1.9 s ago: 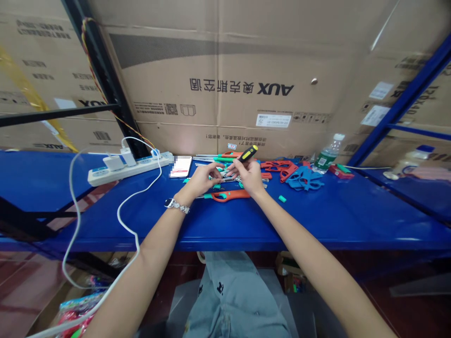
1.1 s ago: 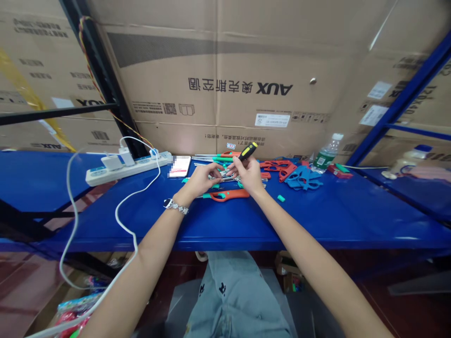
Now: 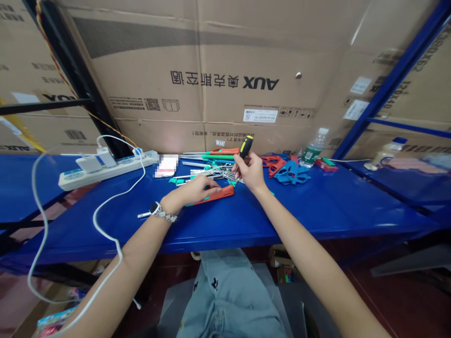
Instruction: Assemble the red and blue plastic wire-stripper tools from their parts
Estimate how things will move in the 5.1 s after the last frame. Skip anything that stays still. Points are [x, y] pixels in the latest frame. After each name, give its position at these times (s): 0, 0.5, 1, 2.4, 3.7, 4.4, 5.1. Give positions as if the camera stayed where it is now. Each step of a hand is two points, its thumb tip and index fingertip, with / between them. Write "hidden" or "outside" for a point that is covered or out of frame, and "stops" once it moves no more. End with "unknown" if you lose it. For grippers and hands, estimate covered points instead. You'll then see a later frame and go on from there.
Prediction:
black and yellow screwdriver: [243, 153] [240, 156] [234, 161] [227, 161] [231, 160] [231, 164] [230, 167]
left hand: [222, 190]/[221, 197] [231, 192]/[226, 190] [229, 196]/[225, 196] [230, 158]/[220, 154] [244, 156]/[234, 152] [216, 180]/[221, 176] [230, 196]/[223, 194]
right hand: [233, 152]/[237, 158] [229, 156]/[234, 160] [224, 162]/[227, 164] [216, 168]/[224, 168] [220, 173]/[230, 176] [221, 169]/[233, 169] [218, 174]/[229, 171]

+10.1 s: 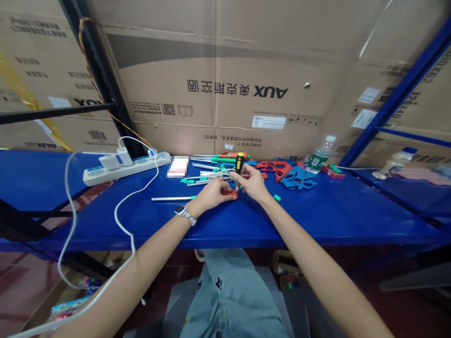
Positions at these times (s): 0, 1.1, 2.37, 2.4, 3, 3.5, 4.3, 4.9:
black and yellow screwdriver: [238, 169] [235, 191] [245, 194] stops
red-handled tool with metal tube: [216, 196] [207, 200] [224, 148] [224, 149] stops
blue plastic handle shell: hidden hidden hidden hidden hidden hidden [277, 166] [266, 164]
left hand: [236, 198]/[230, 195] [211, 204]/[211, 194] [214, 149]/[218, 149] [214, 150]/[218, 151] [249, 152]/[250, 153] [279, 179]/[274, 176] [273, 168]/[273, 169] [261, 159]/[260, 162]
right hand: [229, 173]/[238, 176] [235, 194]/[242, 194] [242, 149]/[237, 144] [241, 150]/[237, 145] [275, 158]/[268, 156] [293, 175]/[285, 168] [291, 175]/[281, 165] [277, 173]/[275, 172]

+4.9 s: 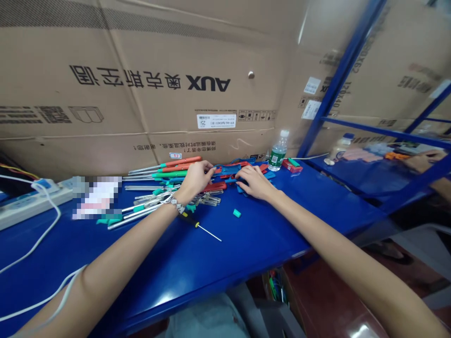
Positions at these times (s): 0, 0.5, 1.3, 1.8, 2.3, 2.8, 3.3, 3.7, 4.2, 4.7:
blue plastic handle shell: [224, 173] [207, 174] [157, 233] [165, 233] [169, 232] stops
metal tube with wired clear mechanism: hidden hidden hidden hidden hidden [154, 194] [146, 178] [146, 173] [139, 166] [140, 208]
left hand: [216, 168]/[216, 172] [195, 177]/[194, 183] [130, 224]/[132, 231] [155, 243]/[152, 235] [155, 201]/[158, 204] [147, 196]/[150, 199] [151, 191]/[154, 184] [148, 177]/[158, 175] [142, 169]/[154, 167] [129, 212]/[140, 207]
right hand: [237, 182]/[235, 181] [217, 162]/[213, 163] [174, 216]/[171, 212] [192, 221]/[188, 211] [190, 202]/[190, 203] [182, 197]/[185, 194] [157, 171]/[166, 172] [180, 186]/[183, 184] [172, 185]/[173, 183] [168, 213]/[171, 204]

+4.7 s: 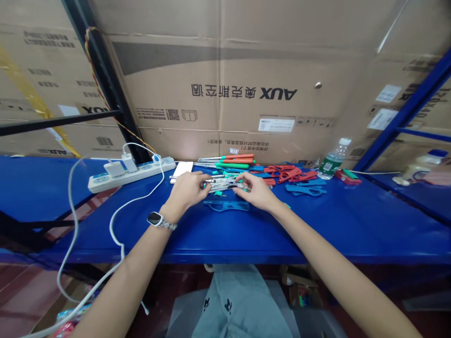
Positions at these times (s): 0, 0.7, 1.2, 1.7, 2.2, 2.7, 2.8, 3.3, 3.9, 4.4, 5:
metal tube with wired clear mechanism: [214, 181] [211, 192] [208, 196] [208, 197] [208, 203] [209, 203] [209, 203] [209, 202] [215, 204] stops
left hand: [208, 183]/[211, 182] [206, 190]/[203, 200] [205, 201]/[203, 206] [213, 196]/[204, 205] [208, 204]/[208, 204] [209, 201]/[208, 204] [209, 201]/[208, 203] [213, 200]/[210, 203] [226, 209]/[229, 208] [228, 206]/[227, 208] [226, 207]/[222, 211]
right hand: [233, 189]/[234, 184] [229, 212]/[231, 205] [233, 205]/[234, 206] [233, 206]/[233, 206] [232, 210]/[231, 205] [229, 208]/[232, 204] [228, 211]/[231, 205] [230, 207]/[230, 207] [232, 207]/[228, 206] [233, 206]/[227, 205] [235, 211]/[230, 206]

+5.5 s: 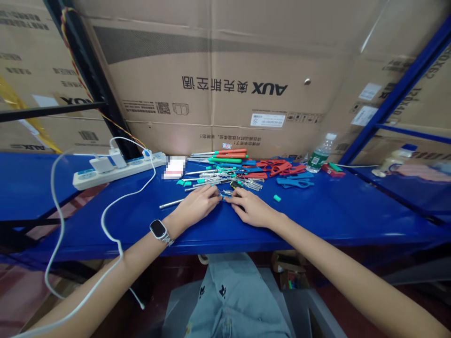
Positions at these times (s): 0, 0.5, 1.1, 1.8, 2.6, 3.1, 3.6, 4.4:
right hand: [232, 205]/[222, 203] [227, 193]/[226, 191] [228, 194]/[224, 188] [225, 201]/[220, 191] [227, 197]/[226, 197] stops

